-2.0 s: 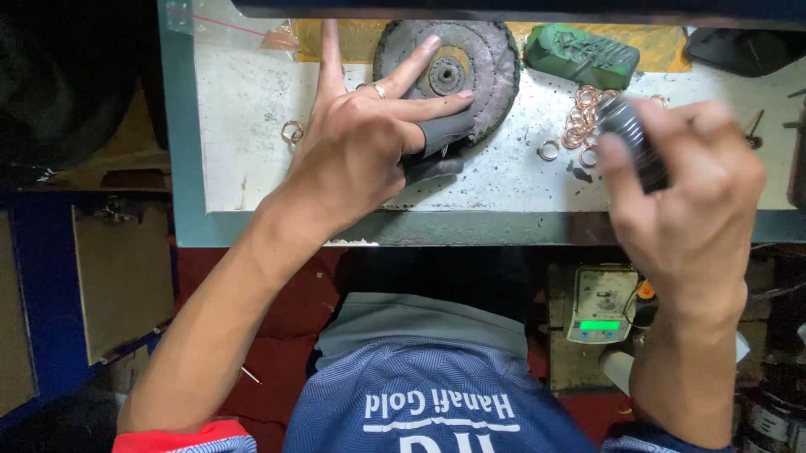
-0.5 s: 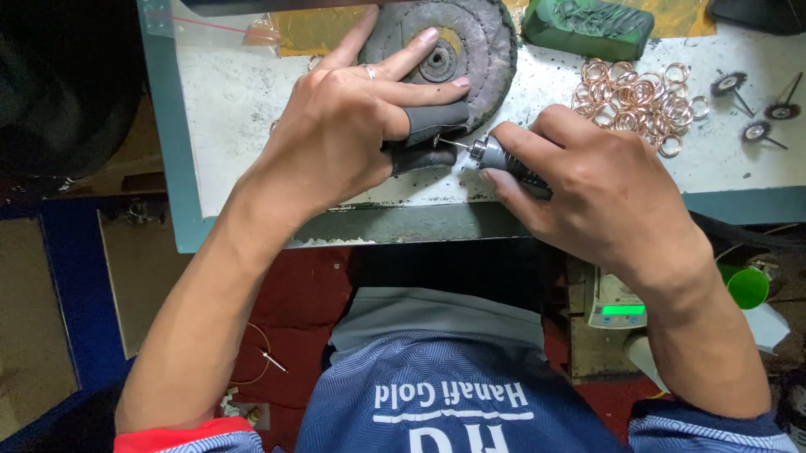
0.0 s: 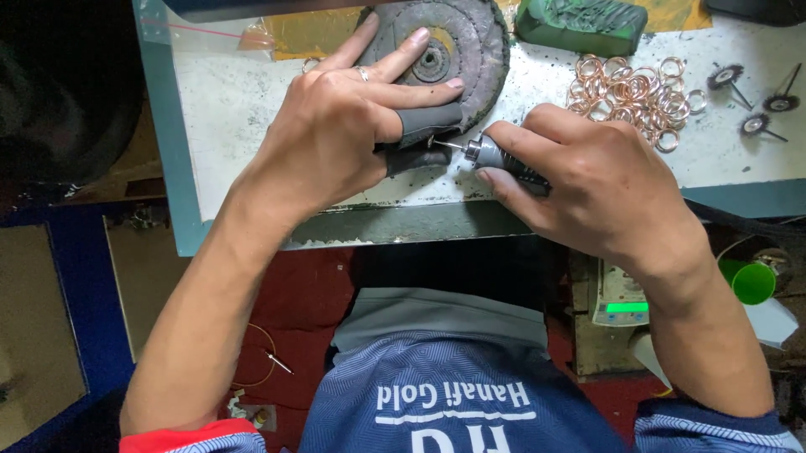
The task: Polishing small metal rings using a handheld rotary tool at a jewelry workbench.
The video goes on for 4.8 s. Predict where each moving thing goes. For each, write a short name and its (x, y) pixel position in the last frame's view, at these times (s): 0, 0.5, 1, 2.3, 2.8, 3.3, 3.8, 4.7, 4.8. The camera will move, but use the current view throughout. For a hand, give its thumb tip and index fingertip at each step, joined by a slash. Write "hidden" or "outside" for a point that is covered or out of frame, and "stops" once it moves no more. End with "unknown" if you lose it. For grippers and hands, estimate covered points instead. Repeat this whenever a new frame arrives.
left hand: (356, 145)/(372, 168) (357, 144)/(365, 171) (353, 140)/(351, 162) (356, 138)/(356, 165) (358, 132)/(364, 164) (361, 129)/(375, 167) (359, 131)/(356, 166) (360, 130)/(371, 168) (354, 132)/(377, 168)

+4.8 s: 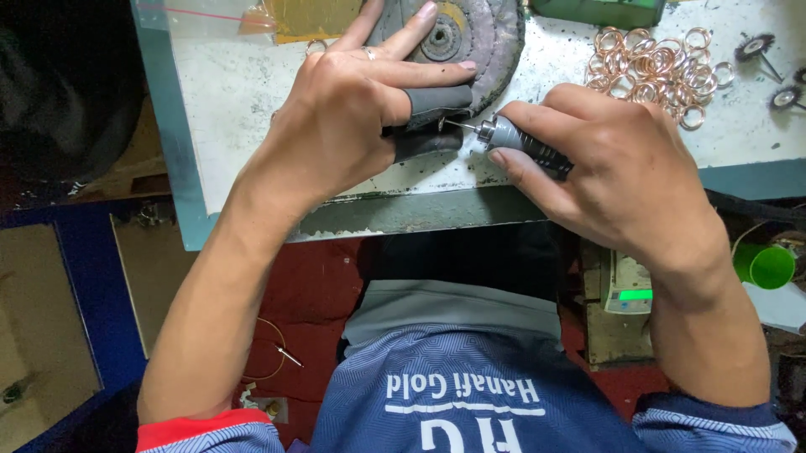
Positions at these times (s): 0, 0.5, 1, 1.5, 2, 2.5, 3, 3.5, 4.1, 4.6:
gray and black handheld rotary tool: (519, 140) (518, 139) (516, 140) (608, 150) (598, 147) (605, 120) (578, 110) (477, 85) (625, 89) (688, 53)
left hand: (359, 118)/(383, 154) (364, 112)/(394, 151) (364, 112)/(375, 156) (364, 124)/(350, 158) (401, 94)/(429, 146) (380, 160)/(334, 91) (346, 189)/(301, 191) (399, 137)/(418, 146) (379, 134)/(401, 179) (376, 133)/(375, 186)
right hand: (501, 155)/(511, 119) (500, 153)/(510, 123) (500, 157)/(512, 122) (584, 150)/(607, 114) (567, 157)/(604, 115) (574, 128)/(615, 59) (558, 110)/(572, 82) (444, 114)/(465, 62) (600, 98)/(649, 66) (669, 49)/(707, 18)

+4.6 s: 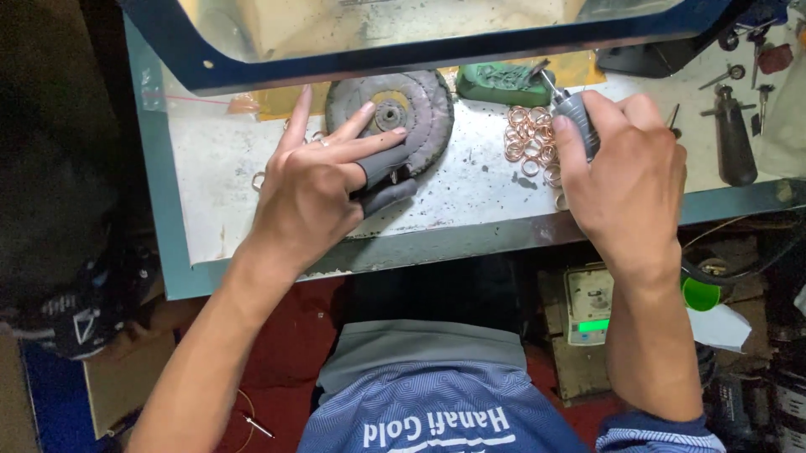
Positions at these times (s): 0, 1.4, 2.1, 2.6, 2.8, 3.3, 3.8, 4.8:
gray and black handheld rotary tool: (574, 121) (456, 198) (454, 194) stops
left hand: (344, 185)/(344, 227) (334, 170)/(350, 214) (336, 176)/(346, 209) (341, 169)/(351, 208) stops
right hand: (560, 119)/(583, 98) (439, 211)/(449, 175) (441, 209)/(451, 179) (449, 205)/(453, 179) (449, 205)/(453, 179) (444, 201)/(448, 168) stops

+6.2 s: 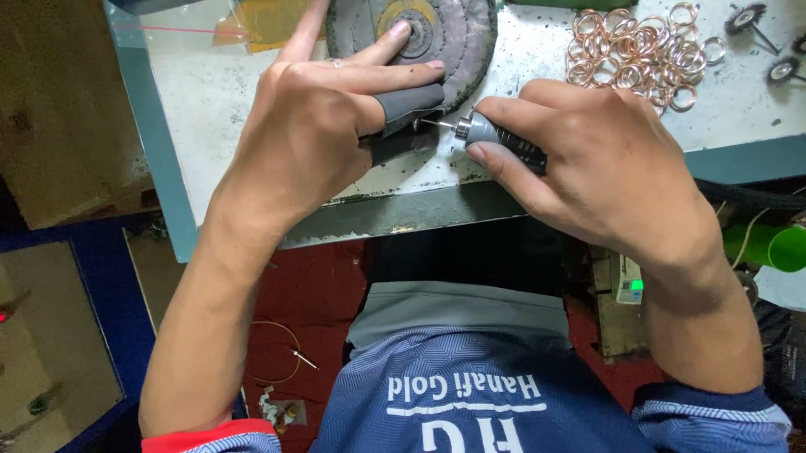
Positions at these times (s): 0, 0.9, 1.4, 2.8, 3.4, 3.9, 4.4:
gray and black handheld rotary tool: (495, 135) (560, 157) (491, 159) (480, 151) (561, 153) stops
left hand: (344, 117)/(365, 163) (361, 98)/(413, 108) (348, 116)/(387, 162) (333, 124)/(350, 173) (357, 109)/(416, 97) (363, 146)/(308, 186) (388, 146)/(305, 175)
right hand: (478, 148)/(482, 114) (536, 166)/(546, 125) (473, 173)/(490, 128) (466, 167)/(483, 122) (540, 160)/(556, 116) (536, 163)/(552, 116) (540, 161)/(550, 119)

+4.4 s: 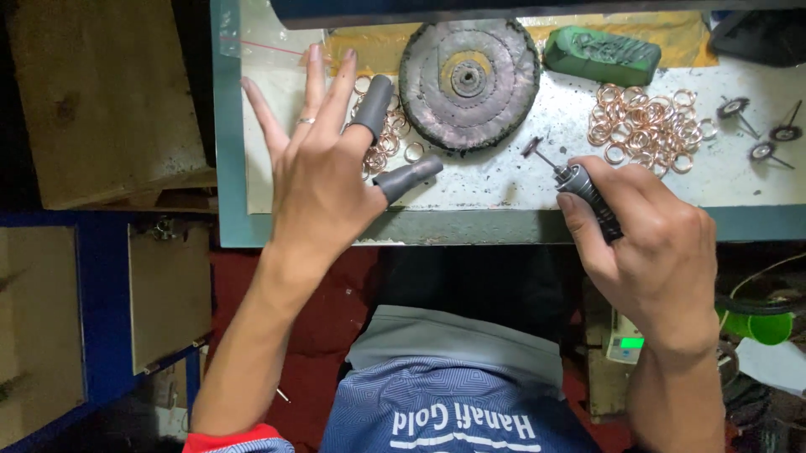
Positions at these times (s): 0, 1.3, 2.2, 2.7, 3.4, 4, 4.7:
gray and black handheld rotary tool: (584, 193) (586, 194) (589, 194) (587, 198) (587, 208) (594, 202) (608, 219)
left hand: (439, 165)/(362, 180) (306, 163)/(313, 165) (355, 185)/(367, 205) (397, 207)/(336, 126) (441, 205)/(417, 201) (490, 182)/(467, 155) (491, 177)/(457, 136)
right hand: (565, 196)/(576, 162) (564, 199)/(576, 163) (568, 200)/(579, 165) (568, 205)/(579, 167) (565, 214)/(579, 168) (572, 211)/(583, 169) (592, 230)/(592, 186)

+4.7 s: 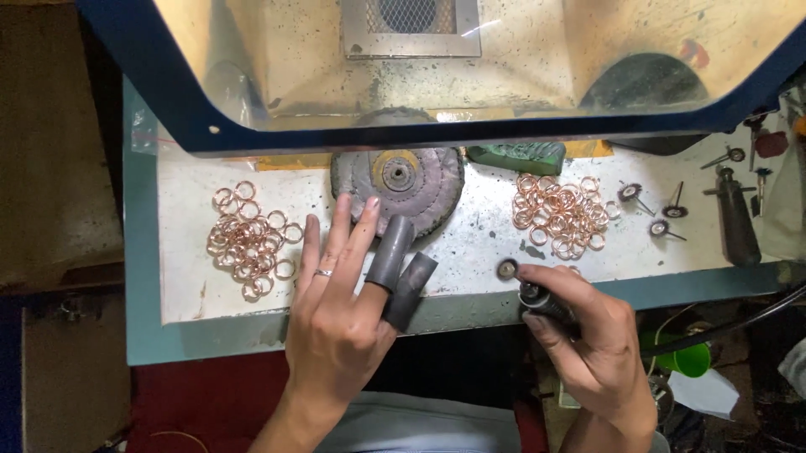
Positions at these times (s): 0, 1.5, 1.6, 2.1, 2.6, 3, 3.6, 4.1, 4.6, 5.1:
gray and black handheld rotary tool: (543, 305) (575, 303) (606, 275) (566, 239) (491, 257) (432, 221) (435, 235) (537, 254) (600, 216) (589, 203)
left hand: (429, 275)/(393, 237) (401, 265)/(381, 260) (380, 271)/(383, 255) (376, 274)/(379, 274) (416, 284)/(389, 250) (365, 275)/(383, 258) (401, 246)/(397, 241) (364, 243)/(369, 287) (354, 240)/(356, 287) (362, 241)/(358, 287)
right hand: (530, 315)/(525, 272) (541, 316)/(559, 266) (560, 280)/(589, 237) (547, 244)/(561, 210) (470, 260)/(482, 233) (413, 227)/(429, 202) (419, 247)/(426, 224) (525, 271)/(555, 231) (588, 222)/(610, 186) (580, 208)/(602, 175)

